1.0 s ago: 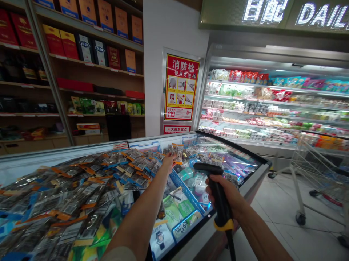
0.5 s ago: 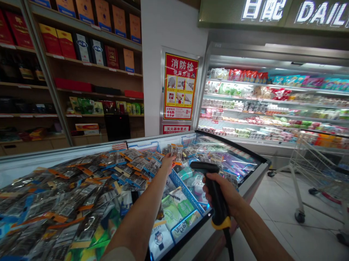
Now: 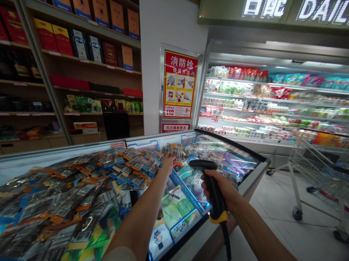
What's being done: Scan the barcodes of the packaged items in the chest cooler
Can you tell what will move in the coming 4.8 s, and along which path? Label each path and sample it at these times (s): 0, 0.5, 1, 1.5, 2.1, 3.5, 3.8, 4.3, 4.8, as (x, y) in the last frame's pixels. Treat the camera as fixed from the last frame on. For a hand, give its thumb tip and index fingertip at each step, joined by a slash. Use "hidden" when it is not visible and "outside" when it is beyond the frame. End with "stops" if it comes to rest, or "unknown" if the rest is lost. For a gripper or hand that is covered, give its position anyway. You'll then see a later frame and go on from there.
black and yellow barcode scanner: (213, 188) (225, 186) (246, 190) (279, 199) (271, 201) (212, 194) (211, 194) (211, 195) (211, 191)
clear snack packet with orange top: (176, 153) (168, 151) hidden hidden hidden hidden hidden hidden hidden
clear snack packet with blue top: hidden hidden hidden hidden (197, 160) (175, 155) stops
left hand: (176, 155)/(175, 154) (166, 150)/(165, 151) (146, 151)/(147, 150) (224, 173)/(216, 168) (204, 169)/(203, 166) (173, 159)/(171, 156) stops
right hand: (205, 172)/(203, 179) (217, 170)/(215, 176) (239, 175)/(237, 180) (270, 182)/(267, 186) (262, 184)/(260, 189) (204, 176)/(202, 183) (204, 175)/(202, 182) stops

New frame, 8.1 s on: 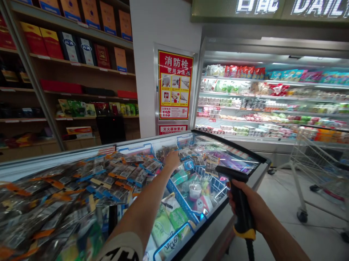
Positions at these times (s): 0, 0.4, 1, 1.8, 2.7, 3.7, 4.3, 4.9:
black and yellow barcode scanner: (240, 201) (242, 199) (241, 211) (233, 205) (215, 220) (242, 204) (263, 207) (237, 206)
left hand: (178, 157)/(181, 154) (181, 159)/(181, 162) (173, 164)/(175, 163) (187, 176)/(187, 166) unknown
right hand: (231, 181)/(228, 185) (234, 181)/(232, 185) (230, 187)/(228, 193) (223, 184)/(221, 189) (205, 192)/(202, 202) (233, 186)/(232, 191) (255, 188)/(253, 192) (227, 185)/(226, 191)

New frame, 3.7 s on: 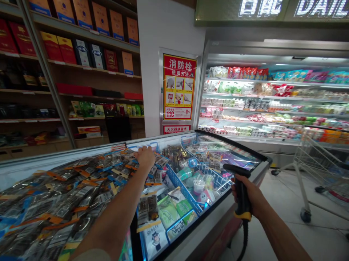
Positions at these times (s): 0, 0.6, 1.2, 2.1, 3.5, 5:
black and yellow barcode scanner: (242, 191) (260, 195) (236, 192) (217, 196) (215, 200) (220, 176)
clear snack packet with blue top: hidden hidden (190, 161) (178, 154) (178, 154) (180, 157)
left hand: (151, 152)/(152, 150) (207, 163)/(207, 161) (190, 161)/(187, 158) (182, 154)/(182, 154) (178, 153)/(177, 153) (179, 155)/(179, 155)
right hand: (234, 176)/(233, 180) (254, 179)/(252, 183) (229, 176)/(227, 181) (207, 176)/(206, 183) (207, 178)/(205, 186) (209, 158)/(206, 168)

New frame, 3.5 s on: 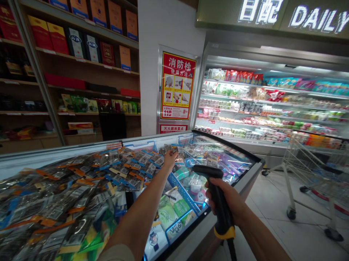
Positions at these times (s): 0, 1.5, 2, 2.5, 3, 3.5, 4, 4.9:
black and yellow barcode scanner: (218, 199) (222, 177) (235, 186) (251, 190) (243, 178) (210, 178) (196, 182) (226, 179)
clear snack packet with blue top: (178, 154) (179, 157) (156, 148) hidden hidden hidden hidden hidden
clear snack packet with tan top: hidden hidden hidden (217, 159) (213, 158) (179, 150) (169, 147) hidden
left hand: (178, 152)/(177, 152) (179, 155)/(178, 155) (156, 151)/(154, 147) (192, 156)/(190, 152) (208, 164)/(207, 162) (178, 151)/(176, 151) (170, 148)/(169, 147) (152, 149)/(153, 148)
right hand: (209, 178)/(207, 186) (211, 158)/(209, 168) (226, 171)/(226, 177) (245, 177)/(245, 181) (238, 168)/(237, 172) (207, 164)/(204, 168) (190, 166)/(189, 172) (221, 166)/(221, 170)

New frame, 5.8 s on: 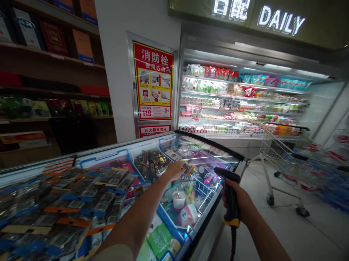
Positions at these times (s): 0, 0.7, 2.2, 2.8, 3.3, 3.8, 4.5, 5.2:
black and yellow barcode scanner: (231, 196) (214, 212) (201, 232) (200, 215) (200, 209) (124, 196) (76, 260) outside
clear snack packet with tan top: (187, 171) (169, 180) (157, 162) (138, 165) (124, 172) hidden hidden hidden
clear snack packet with blue top: hidden hidden hidden hidden hidden hidden (175, 170) (184, 167)
left hand: (184, 170)/(183, 173) (170, 176)/(167, 174) (159, 164)/(156, 164) (137, 166)/(134, 161) (128, 178)/(129, 172) (122, 173)/(134, 179) (100, 221)/(106, 229) (121, 246)/(127, 255)
right hand: (225, 179)/(223, 184) (205, 191)/(204, 198) (190, 197)/(184, 210) (192, 191)/(190, 200) (194, 188)/(193, 193) unknown

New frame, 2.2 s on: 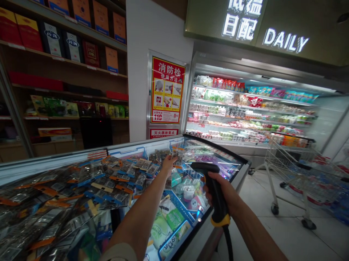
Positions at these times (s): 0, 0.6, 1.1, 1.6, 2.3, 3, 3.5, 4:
black and yellow barcode scanner: (215, 192) (213, 188) (213, 185) (164, 170) (145, 197) (160, 202) (156, 198) hidden
clear snack packet with tan top: (176, 156) (161, 157) (154, 160) hidden hidden hidden hidden hidden
clear snack packet with blue top: hidden hidden hidden hidden (190, 163) (197, 161) (201, 161) (201, 165)
left hand: (178, 157)/(175, 157) (161, 157)/(158, 154) (157, 164)/(157, 160) (164, 155)/(168, 161) (156, 179)/(157, 186) (169, 192)/(169, 202) (165, 188)/(164, 201) unknown

